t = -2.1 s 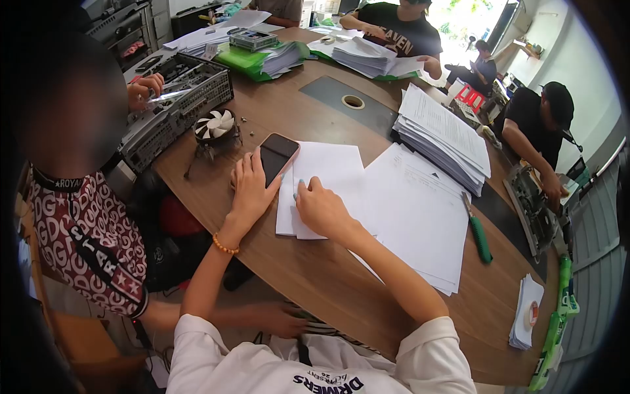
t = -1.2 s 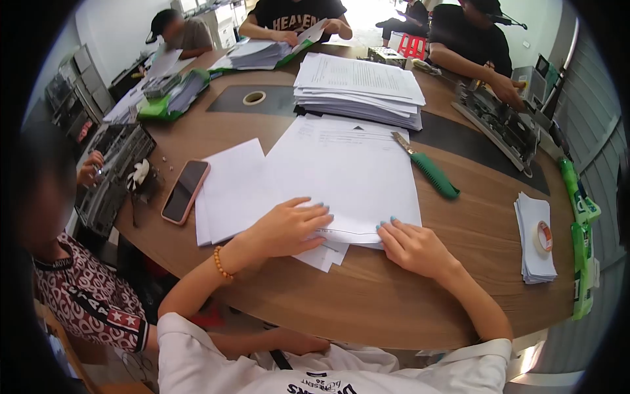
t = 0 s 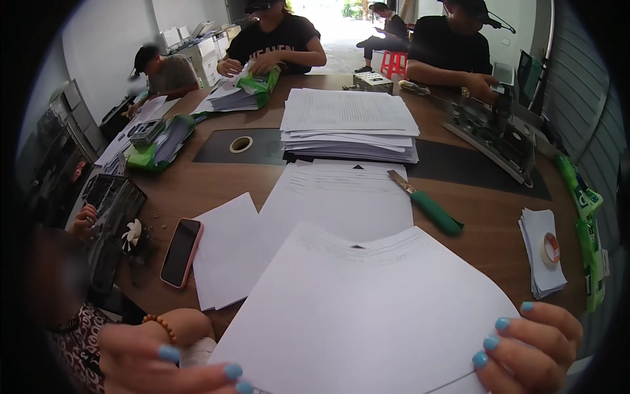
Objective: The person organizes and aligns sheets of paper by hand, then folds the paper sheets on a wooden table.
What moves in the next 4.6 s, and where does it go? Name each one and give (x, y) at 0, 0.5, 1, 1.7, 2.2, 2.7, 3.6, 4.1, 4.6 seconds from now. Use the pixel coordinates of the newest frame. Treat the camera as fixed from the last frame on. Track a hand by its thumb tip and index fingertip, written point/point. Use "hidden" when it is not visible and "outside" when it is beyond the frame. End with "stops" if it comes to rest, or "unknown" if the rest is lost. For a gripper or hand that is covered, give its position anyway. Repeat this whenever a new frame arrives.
white printed paper sheet: (359, 315) (356, 240) (350, 264) (353, 252) (353, 251) (352, 252) (352, 257) (351, 258) (355, 225)
left hand: outside (272, 219)/(280, 208) (292, 243)/(293, 233) (306, 228)/(305, 222) (310, 222)/(310, 217) (314, 226)/(314, 211) (318, 232)/(323, 217) (342, 242)/(342, 203) (333, 217)/(330, 205)
right hand: (471, 377)/(475, 367) (428, 225)/(430, 223) (394, 243)/(397, 236) (393, 232)/(395, 223) (392, 231)/(394, 221) (393, 232)/(396, 223) (389, 235)/(387, 219) (391, 237)/(390, 226) (399, 191)/(407, 162)

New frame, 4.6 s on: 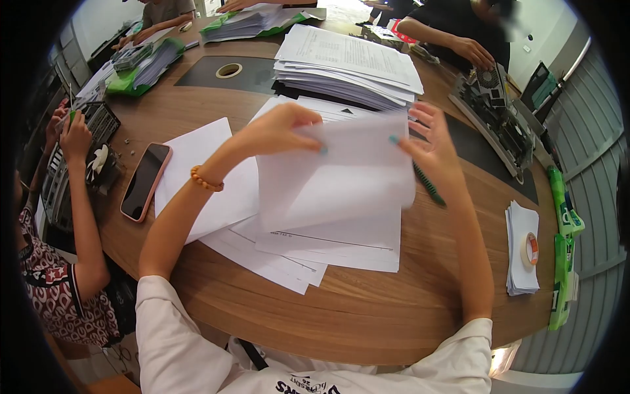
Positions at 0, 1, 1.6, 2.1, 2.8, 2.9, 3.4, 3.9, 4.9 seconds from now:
green utility knife: (425, 180) (425, 180) (425, 180) (425, 180) (425, 180) (417, 162) (418, 124) (416, 147) (422, 218)
white printed paper sheet: (337, 172) (391, 117) (388, 119) (388, 120) (338, 154) (337, 153) (341, 154) (340, 158) (339, 161)
left hand: (318, 152)/(317, 140) (348, 108)/(360, 87) (339, 93)/(353, 89) (337, 99)/(351, 96) (314, 133)/(311, 147) (312, 131)/(312, 142) (310, 133)/(307, 142) stops
right hand: (399, 138)/(412, 111) (417, 135)/(417, 116) (413, 132)/(411, 119) (413, 130)/(411, 118) (404, 150)/(414, 151) (414, 152)/(433, 149) (413, 124)/(410, 127) (394, 169)/(405, 151) (401, 225)/(415, 209)

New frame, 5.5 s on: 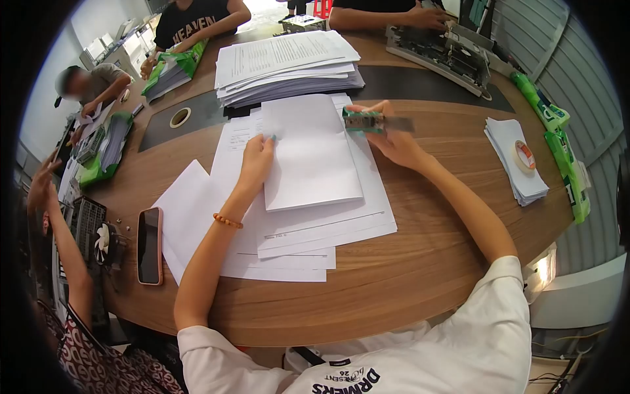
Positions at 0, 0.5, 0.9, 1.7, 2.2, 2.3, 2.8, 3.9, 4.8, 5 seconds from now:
green utility knife: (374, 122) (360, 112) (375, 103) (410, 132) stops
white printed paper sheet: (308, 153) (309, 154) (308, 154) (219, 204) (213, 196) (206, 201) (205, 214) (205, 220) stops
white printed paper sheet: (325, 221) (325, 221) (325, 221) (325, 221) (325, 221) (325, 221) (325, 221) (344, 184) (307, 208) (302, 199)
left hand: (272, 137)/(275, 145) (272, 141)/(276, 149) (273, 139)/(276, 148) (205, 165)/(216, 149) (144, 206)/(117, 199) (152, 219)/(124, 213) (156, 223)/(122, 212) (311, 265)/(310, 239) (247, 224)/(234, 224) (309, 257)/(291, 215)
right hand: (366, 134)/(370, 119) (354, 122)/(352, 105) (367, 113)/(368, 96) (248, 145)/(231, 115) (238, 166)/(240, 166) (228, 174)/(230, 173) (229, 191)/(234, 189) (394, 240)/(390, 235) (354, 246)/(328, 212) (350, 244)/(323, 211)

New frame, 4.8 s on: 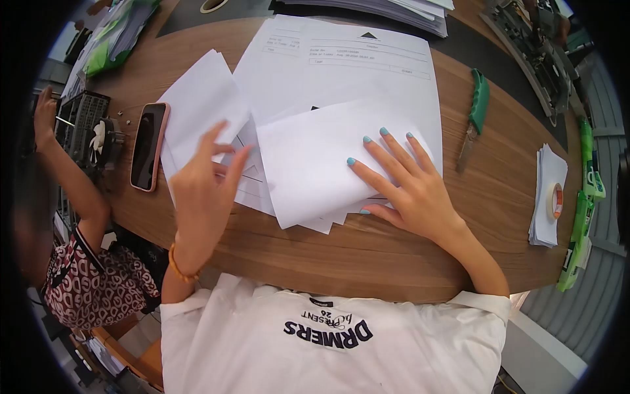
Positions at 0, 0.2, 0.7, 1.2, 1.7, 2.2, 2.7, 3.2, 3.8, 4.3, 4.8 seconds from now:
white printed paper sheet: (335, 158) (335, 153) (336, 148) (333, 143) (335, 149) (346, 177) (334, 164) (329, 166) (395, 167) (360, 171) (216, 99)
left hand: (259, 159)/(243, 150) (319, 217)/(314, 168) (328, 220)/(335, 172) (330, 219)/(334, 171) (340, 229)/(347, 180) (337, 222)/(341, 199) (334, 209)/(331, 189) (327, 213)/(328, 185) (275, 245)/(278, 216) (161, 226)/(151, 216) (160, 154)/(130, 137)
right hand: (368, 211)/(356, 168) (365, 207)/(351, 164) (361, 199)/(345, 156) (362, 200)/(344, 155) (370, 197)/(346, 155) (377, 210)/(361, 171) (357, 201)/(336, 170) (341, 206)/(336, 189) (461, 165)/(460, 142) (446, 124)/(445, 131) (229, 134)/(193, 140)

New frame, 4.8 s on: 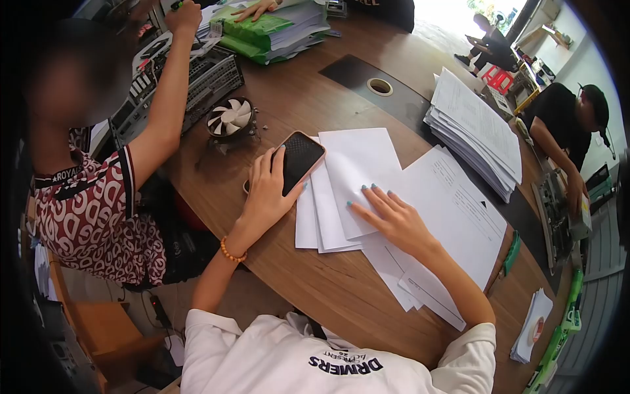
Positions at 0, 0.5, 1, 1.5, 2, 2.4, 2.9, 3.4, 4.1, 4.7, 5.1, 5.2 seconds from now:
white printed paper sheet: (362, 177) (352, 189) (356, 197) stops
white printed paper sheet: (455, 236) (455, 236) (455, 260) (442, 275) (427, 277) (416, 263) (417, 268) (417, 265) (426, 264) (423, 267) (440, 264) (441, 264)
left hand: (298, 185)/(282, 147) (303, 185)/(292, 154) (407, 276)/(429, 242) (420, 297)/(426, 290) (397, 273)/(389, 272) (418, 272)/(429, 241) (417, 303)/(437, 270) (418, 302)/(437, 267) (414, 294)/(432, 265) (405, 296)/(428, 272) (408, 313)/(428, 293) (411, 319)/(430, 297)
right hand: (378, 216)/(355, 202) (360, 252)/(343, 220) (435, 325)/(452, 296) (474, 334)/(482, 326) (483, 290)/(494, 266) (472, 272)/(483, 258) (469, 259)/(481, 247) (470, 254)/(480, 244) (413, 329)/(421, 307) (449, 329)/(455, 310) (459, 325)/(467, 306) (459, 325)/(467, 307)

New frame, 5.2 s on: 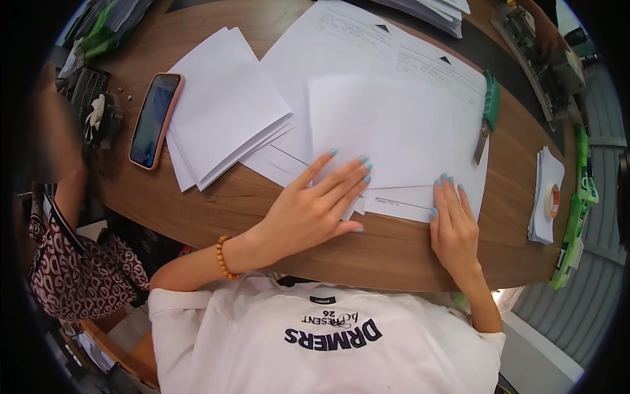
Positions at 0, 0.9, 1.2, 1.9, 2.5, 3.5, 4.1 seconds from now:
smartphone in pink case: (156, 120) (157, 110) (163, 106) (158, 107) (157, 118) stops
white printed paper sheet: (379, 132) (378, 131) (351, 74) (254, 68) (230, 98) stops
white printed paper sheet: (458, 118) (458, 118) (458, 118) (458, 118) (458, 118) (423, 203) (389, 159)
left hand: (351, 224)/(364, 185) (168, 125)/(136, 97) (171, 118)/(139, 100) (168, 118)/(137, 99) (203, 145)/(184, 109) (361, 284)/(372, 274) (354, 114)/(342, 117)
right hand: (440, 213)/(441, 185) (414, 114)/(406, 82) (395, 60)/(382, 36) (277, 55)/(284, 43) (403, 149)/(406, 107) (497, 123)/(498, 104) (411, 224)/(423, 175)

